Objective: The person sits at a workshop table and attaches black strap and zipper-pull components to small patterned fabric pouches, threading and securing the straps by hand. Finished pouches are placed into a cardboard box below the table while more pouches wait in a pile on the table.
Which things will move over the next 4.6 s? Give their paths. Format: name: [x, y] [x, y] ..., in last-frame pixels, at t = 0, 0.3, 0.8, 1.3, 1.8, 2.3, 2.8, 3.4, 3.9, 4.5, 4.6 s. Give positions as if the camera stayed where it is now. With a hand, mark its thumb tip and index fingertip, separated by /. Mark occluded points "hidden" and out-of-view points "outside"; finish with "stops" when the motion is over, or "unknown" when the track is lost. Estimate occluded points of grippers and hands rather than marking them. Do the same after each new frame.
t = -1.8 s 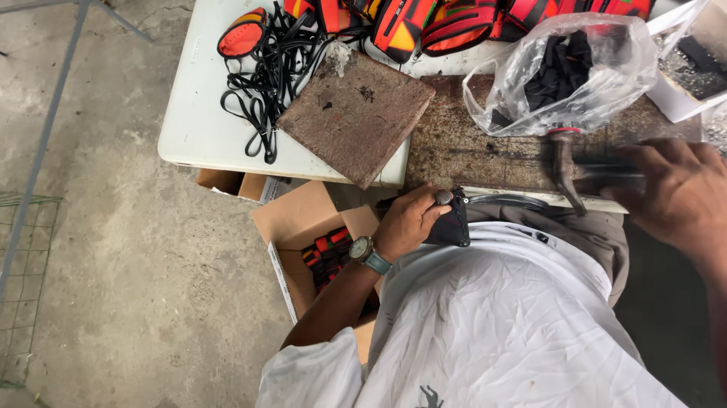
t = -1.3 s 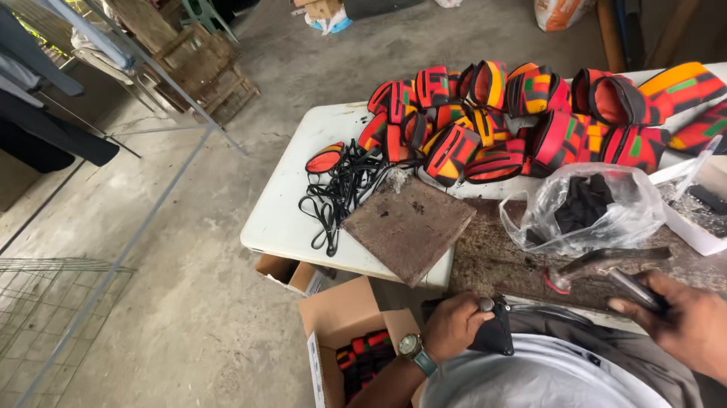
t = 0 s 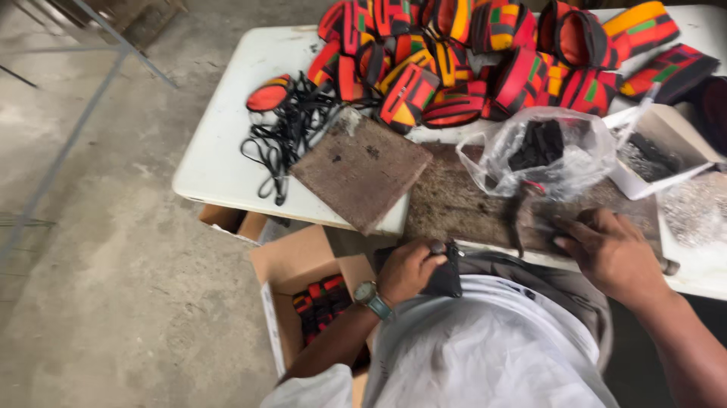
black pouch with red stitching and wrist strap: [443, 275] [439, 275] [436, 282] [427, 278] [410, 273] [436, 265] stops
metal rivet setter rod: [437, 247] [428, 239] [431, 256] [420, 238] [380, 244] [421, 248] [428, 252] [440, 249] [440, 247] [412, 236] [411, 238]
left hand: [441, 259]/[439, 249] [440, 249]/[438, 244] [451, 266]/[453, 255] [428, 246]/[433, 237] [385, 248]/[387, 240] [431, 258]/[432, 249] [437, 260]/[436, 248] [445, 260]/[445, 249] [443, 258]/[443, 247] [430, 245]/[430, 238] [426, 244]/[424, 238]
right hand: [560, 252]/[558, 221] [479, 251]/[469, 233] [442, 234]/[432, 217] [451, 309]/[455, 276] [432, 295]/[429, 277] [437, 300]/[424, 279] [436, 300]/[426, 278] [554, 238]/[569, 230] unknown

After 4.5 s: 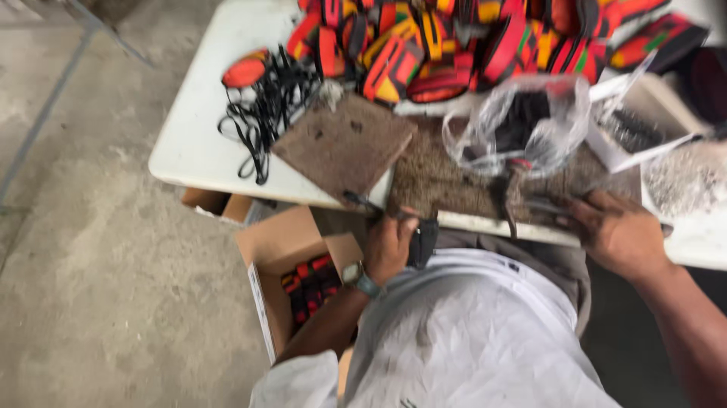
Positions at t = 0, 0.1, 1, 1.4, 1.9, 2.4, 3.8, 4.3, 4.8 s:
claw hammer: [551, 209] [546, 207] [566, 209] stops
black pouch with red stitching and wrist strap: [423, 243] [419, 243] [427, 255] [487, 238] [485, 148] [494, 148] [483, 165] [449, 151] outside
metal rivet setter rod: [398, 212] [396, 214] [438, 158] [481, 148] hidden hidden hidden hidden hidden
left hand: [416, 220]/[416, 214] [411, 220]/[410, 214] [446, 171]/[437, 168] [473, 148]/[461, 145] [425, 157]/[416, 132] [418, 165]/[400, 126] [399, 183]/[401, 173] [391, 178]/[386, 160] [683, 50]/[667, 29]
right hand: [563, 222]/[558, 195] [559, 222]/[555, 194] [458, 282]/[458, 261] [527, 272]/[536, 247] [534, 211]/[551, 177] [628, 130]/[613, 125] [652, 152]/[637, 146] [650, 167]/[618, 149] [649, 188]/[641, 175]

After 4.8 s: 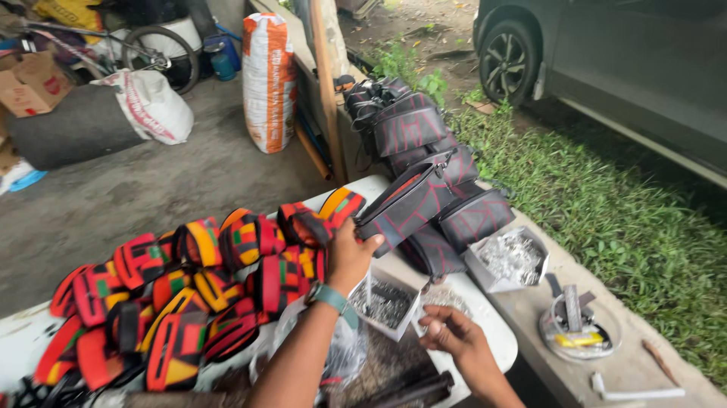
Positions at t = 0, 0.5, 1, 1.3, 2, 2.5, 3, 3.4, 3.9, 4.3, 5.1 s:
black pouch with red stitching and wrist strap: [403, 206] [454, 183] [438, 205] stops
black pouch with red stitching: [432, 252] [432, 252] [421, 238] [410, 223] [271, 369] outside [281, 406] [295, 389] [282, 405] outside [288, 386]
small dark template strip: [387, 298] [387, 298] [387, 298] [387, 298] [387, 298] [387, 289] [386, 282] [368, 298] [297, 395] [297, 406] [284, 387]
clear ballpoint pen: [369, 289] [369, 289] [369, 289] [369, 289] [369, 289] [369, 289] [369, 289] [369, 289] [369, 289] [369, 289] [373, 259]
left hand: [383, 237]/[367, 227] [442, 204]/[429, 197] [362, 230]/[357, 223] [339, 247]/[345, 243] [191, 372]/[227, 346] outside outside/[285, 403] [268, 392]/[272, 394] [262, 390]/[281, 373] [272, 404]/[288, 377] [286, 393]/[287, 376]
right hand: [436, 326]/[428, 313] [440, 296]/[435, 272] [440, 275]/[433, 264] [438, 260]/[437, 253] outside [387, 283]/[384, 274] [395, 290]/[386, 271] [365, 290]/[356, 283] [290, 386]/[282, 379] [294, 391]/[283, 383] [365, 287]/[384, 286]

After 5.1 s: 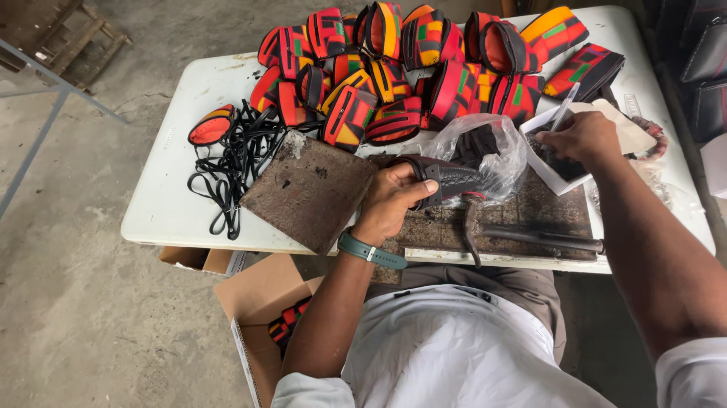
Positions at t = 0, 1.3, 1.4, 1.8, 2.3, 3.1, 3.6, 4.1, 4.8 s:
black pouch with red stitching: [441, 179] [412, 177] [410, 174] [409, 175] [421, 180] [437, 176] [440, 174] [432, 187] [438, 189]
small dark template strip: [432, 181] [449, 203] [450, 202] [447, 185] [460, 199] [455, 182] [461, 180] [477, 211] [471, 206]
clear ballpoint pen: [563, 109] [527, 192] [522, 205] [517, 224] [566, 224] [557, 265] [566, 260] [601, 247] [563, 268]
left hand: [432, 186]/[436, 174] [447, 194]/[449, 185] [448, 197]/[448, 190] [449, 197]/[450, 192] [459, 197]/[458, 191] [456, 190]/[456, 183] [460, 190]/[458, 184] [470, 213]/[471, 206] [469, 215]/[468, 211]
right hand: [535, 137]/[556, 145] [469, 194]/[483, 183] [467, 200]/[484, 186] [467, 205]/[474, 194] [492, 206]/[507, 198] [480, 232]/[494, 225] [487, 230]/[503, 222] [504, 219]/[525, 210] [488, 227]/[503, 219]

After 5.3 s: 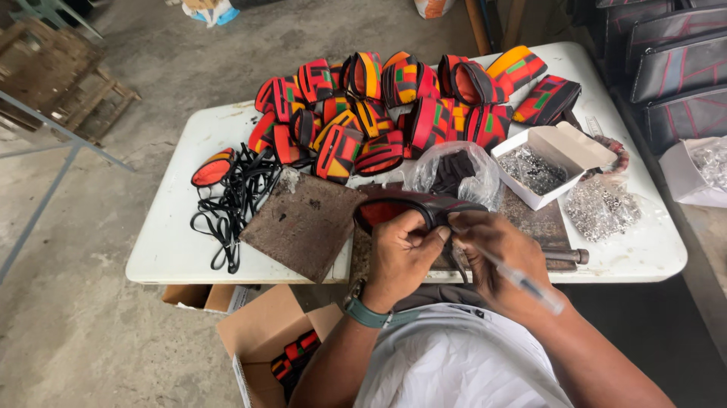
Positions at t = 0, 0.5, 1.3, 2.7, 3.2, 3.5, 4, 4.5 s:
black pouch with red stitching: [418, 212] [420, 209] [411, 203] [401, 236] [401, 304] [403, 303] [410, 303] [439, 289]
small dark template strip: [443, 222] [439, 228] [430, 213] hidden hidden hidden hidden hidden
clear ballpoint pen: [517, 278] [560, 270] [525, 241] [533, 147] stops
left hand: [445, 233]/[442, 233] [438, 222]/[439, 212] [427, 224]/[426, 220] [395, 238]/[388, 259] [386, 287]/[391, 294] [393, 283]/[399, 283] [400, 283]/[408, 286] [361, 262]/[368, 266]
right hand: [463, 239]/[474, 231] [475, 251]/[485, 246] [462, 246]/[474, 231] [456, 265]/[417, 243] [449, 347]/[400, 335] [446, 342]/[404, 325] [434, 338]/[409, 321] [479, 323]/[457, 300]

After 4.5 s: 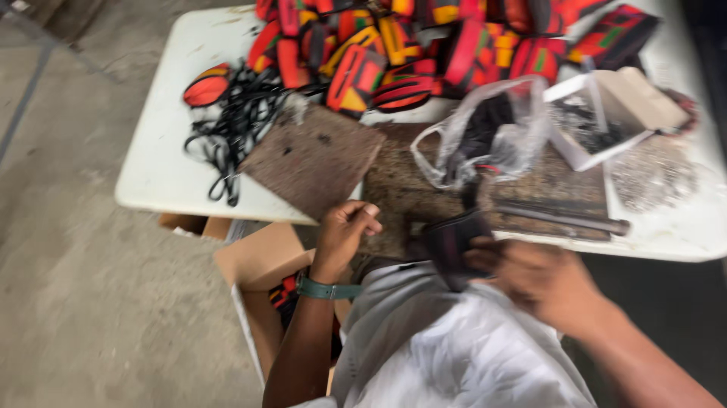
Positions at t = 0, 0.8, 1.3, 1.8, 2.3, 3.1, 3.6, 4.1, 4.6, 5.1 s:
black pouch with red stitching: [458, 248] [473, 237] [442, 237] [435, 245] [357, 165] [405, 166] [416, 309] [388, 265] stops
square brown punching board: [311, 156] [314, 156] [327, 175] [365, 195] [376, 196] stops
thin metal hole punch: hidden hidden hidden hidden hidden hidden hidden hidden [351, 169] [382, 170]
left hand: [371, 209]/[378, 213] [317, 203]/[321, 220] [302, 208]/[309, 215] [351, 237]/[347, 257] [295, 114]/[295, 114] [325, 123]/[318, 109] [344, 131]/[335, 118] [337, 124]/[325, 114] [359, 174]/[358, 170] [384, 181]/[383, 178]
right hand: [496, 287]/[478, 262] [504, 258]/[510, 223] [472, 258]/[476, 221] [461, 263]/[468, 225] [382, 161]/[382, 127] [446, 183]/[456, 148] [448, 354]/[445, 324] [414, 296]/[404, 276] [420, 295]/[417, 268] [400, 309]/[389, 271]

